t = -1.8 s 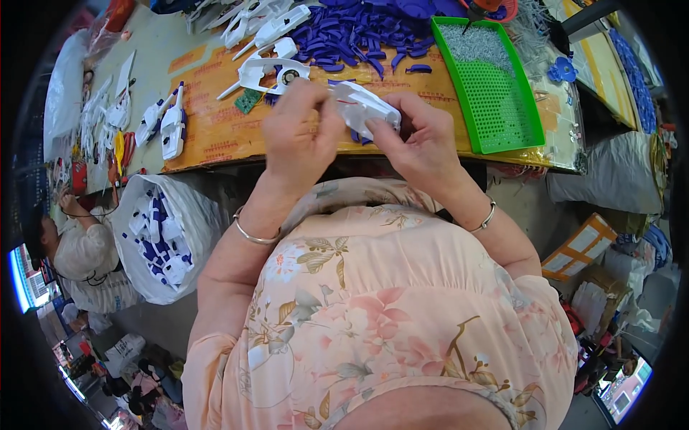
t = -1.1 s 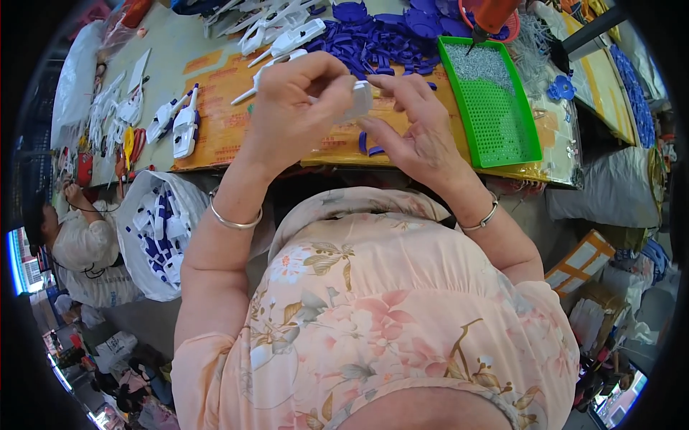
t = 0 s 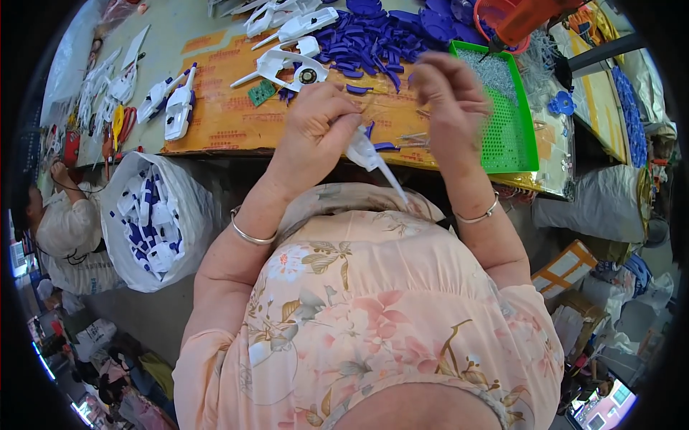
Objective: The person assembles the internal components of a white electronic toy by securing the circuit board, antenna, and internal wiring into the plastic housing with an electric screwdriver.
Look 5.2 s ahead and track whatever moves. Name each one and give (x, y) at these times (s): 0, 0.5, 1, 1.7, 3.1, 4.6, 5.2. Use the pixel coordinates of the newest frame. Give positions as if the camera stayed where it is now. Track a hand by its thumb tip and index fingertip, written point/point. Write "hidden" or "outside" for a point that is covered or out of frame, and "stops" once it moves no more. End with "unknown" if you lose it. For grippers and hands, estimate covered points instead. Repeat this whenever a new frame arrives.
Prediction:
white toy back shell with antenna: (362, 148) (356, 116) (390, 108) (377, 143) (355, 163) (367, 164) (355, 135)
left hand: (355, 121)/(353, 120) (351, 117)/(358, 104) (362, 108)/(374, 114) (366, 138)/(360, 137) (346, 163)/(349, 161) (345, 152)/(345, 143) (338, 129)/(334, 137)
right hand: (417, 71)/(418, 65) (383, 131)/(381, 124) (373, 128)/(370, 130) (397, 143)/(392, 133) (374, 152)/(376, 150) (368, 156)/(373, 140) (358, 147)/(360, 141)

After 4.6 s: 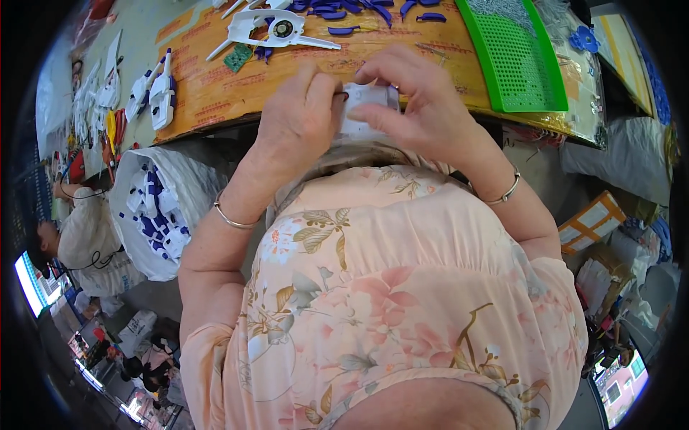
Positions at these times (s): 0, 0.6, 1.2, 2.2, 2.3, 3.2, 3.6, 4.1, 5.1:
white toy back shell with antenna: (364, 112) (345, 81) (347, 70) (347, 73) (347, 73) (356, 103) (352, 101) (354, 104) (359, 101)
left hand: (339, 102)/(335, 92) (324, 78)/(323, 88) (323, 92)/(330, 84) (331, 91)/(337, 79) (333, 92)/(340, 80) (345, 99)/(348, 90) (349, 106)/(344, 83) (345, 101)/(344, 94) (345, 99)/(345, 87)
right hand: (362, 102)/(365, 83) (351, 94)/(350, 87) (347, 90)/(349, 82) (354, 96)/(357, 95) (356, 96)/(357, 96) (370, 93)/(366, 103) (369, 86)/(365, 96) (378, 84)/(364, 94) (376, 81)/(377, 95)

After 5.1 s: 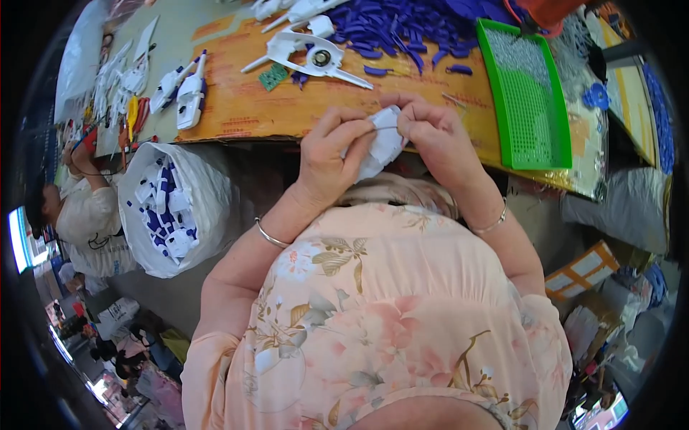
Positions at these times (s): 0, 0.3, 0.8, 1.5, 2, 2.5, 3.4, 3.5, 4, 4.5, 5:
white toy back shell with antenna: (381, 140) (368, 138) (241, 140) (353, 73) (134, 86) (97, 108) hidden hidden hidden hidden hidden
white toy front frame with speaker: (308, 55) (308, 55) (311, 51) (197, 55) (139, 70) hidden hidden hidden hidden hidden hidden
small green circuit board: (273, 76) (273, 76) (273, 76) (219, 54) (193, 45) hidden hidden hidden hidden hidden hidden
white toy front frame with speaker: hidden hidden hidden (292, 38) (292, 38) (292, 38) (292, 38) (292, 38) (292, 38) (302, 33) (293, 10)
left hand: (368, 135)/(371, 124) (367, 160)/(362, 119) (233, 145)/(242, 124) (322, 107)/(327, 73) (122, 84)/(128, 78) (92, 106)/(93, 109) (106, 95)/(107, 104) (99, 101)/(96, 109) (209, 103)/(188, 75) (283, 51)/(287, 23) (248, 12)/(251, 10)
right hand: (400, 124)/(398, 137) (394, 123)/(390, 131) (337, 58)/(338, 39) (380, 88)/(354, 81) (420, 100)/(415, 82) (443, 131)/(441, 132) (433, 135)/(433, 135) (423, 136)/(423, 130) (404, 117)/(398, 98) (415, 126)/(417, 110) (420, 116)/(423, 106)

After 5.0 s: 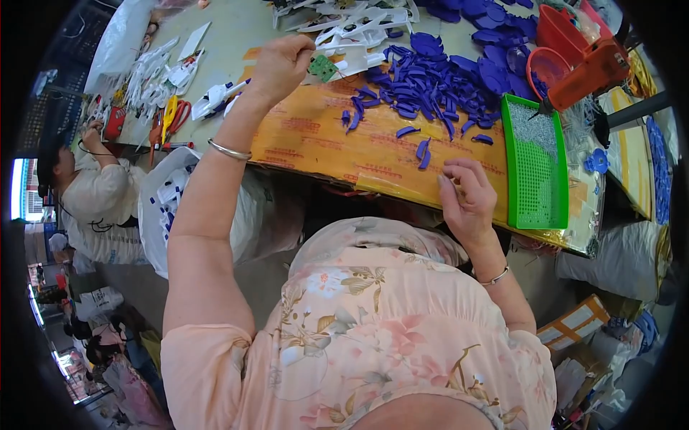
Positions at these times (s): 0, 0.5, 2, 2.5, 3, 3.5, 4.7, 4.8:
white toy back shell with antenna: (358, 37) (376, 111) (405, 139) (362, 148) (390, 157) (361, 157) (408, 144) (405, 154)
white toy front frame with speaker: (351, 62) (403, 47) (463, 116) (455, 129) (451, 136) (459, 137) (390, 170) (382, 191)
small green circuit board: (322, 69) (362, 43) (459, 95) (428, 115) (431, 144) (403, 137) hidden hidden
left hand: (309, 52)/(311, 50) (362, 15)/(367, 8) (314, 118)/(398, 114) (373, 141)/(375, 123) (398, 163)/(413, 144) (370, 162)/(383, 137) (377, 131)/(411, 127) (394, 125)/(421, 136)
right hand: (444, 179)/(448, 170) (426, 60)/(440, 20) (462, 133)/(461, 127) (462, 147)/(455, 138) (463, 160)/(459, 148) (467, 156)/(464, 145) (419, 207)/(417, 190) (411, 214)/(407, 207)

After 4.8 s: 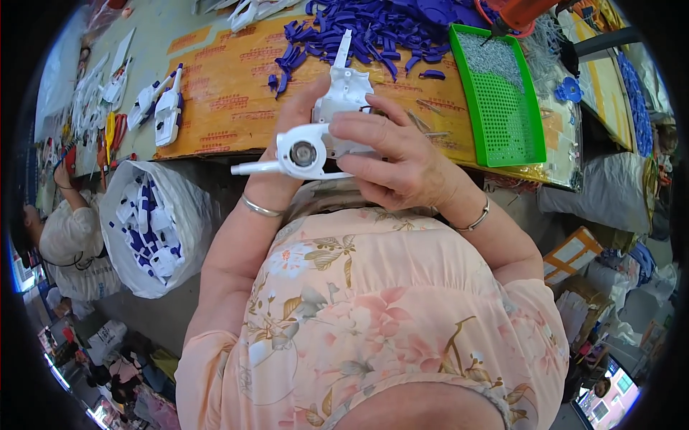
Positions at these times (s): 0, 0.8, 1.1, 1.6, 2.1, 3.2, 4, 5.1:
white toy back shell with antenna: (347, 105) (331, 96) (330, 100) (339, 92) (353, 110) (356, 127) (359, 130) (369, 130)
white toy front frame with speaker: (319, 153) (363, 142) (360, 142) (374, 139) (388, 127) (388, 149) (394, 147) (407, 126)
small green circuit board: hidden (351, 96) (357, 100) (369, 94) (367, 86) (358, 94) (356, 100) (370, 108)
orange electric screwdriver: (525, 11) (525, 11) (525, 11) (525, 11) (525, 11) hidden hidden (517, 45)
left hand: (324, 76)/(358, 83) (334, 95)/(343, 65) (329, 99)/(346, 72) (339, 94)/(358, 70) (347, 114)/(366, 83) (348, 109)/(367, 95) (347, 106)/(367, 91) (373, 110)/(384, 100)
right hand: (361, 171)/(354, 164) (377, 97)/(381, 73) (376, 98)/(373, 88) (389, 86)/(382, 74) (386, 80)/(381, 70) (374, 98)/(385, 96) (374, 96)/(386, 95) (563, 9)/outside

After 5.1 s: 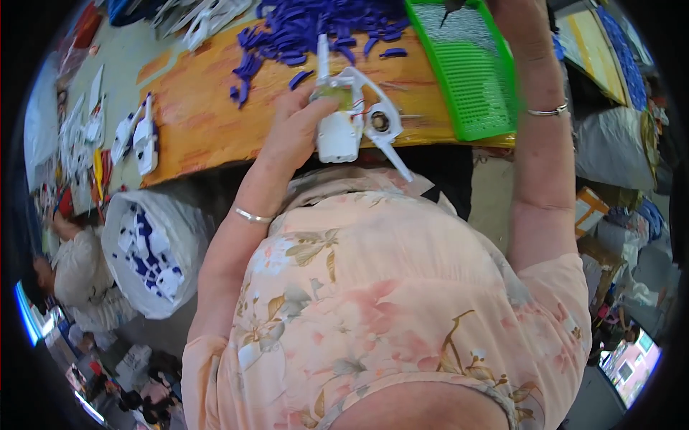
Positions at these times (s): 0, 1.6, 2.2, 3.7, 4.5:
white toy back shell with antenna: (337, 121) (341, 122) (351, 121) (355, 121) (344, 130)
white toy front frame with speaker: (376, 111) (377, 112) (385, 112) (396, 115) (382, 119)
small green circuit board: (334, 99) (341, 96) (347, 97) (354, 94) (344, 101)
orange electric screwdriver: (463, 3) (534, 55) (545, 57) (455, 36) hidden
left hand: (337, 101)/(347, 88) (337, 102)/(348, 91) (349, 101)/(357, 89) (354, 99)/(364, 92) (338, 101)/(352, 83)
right hand: outside (525, 27)/(526, 34) (542, 18)/(542, 12) (357, 38)/(380, 23) (355, 102)/(350, 80)

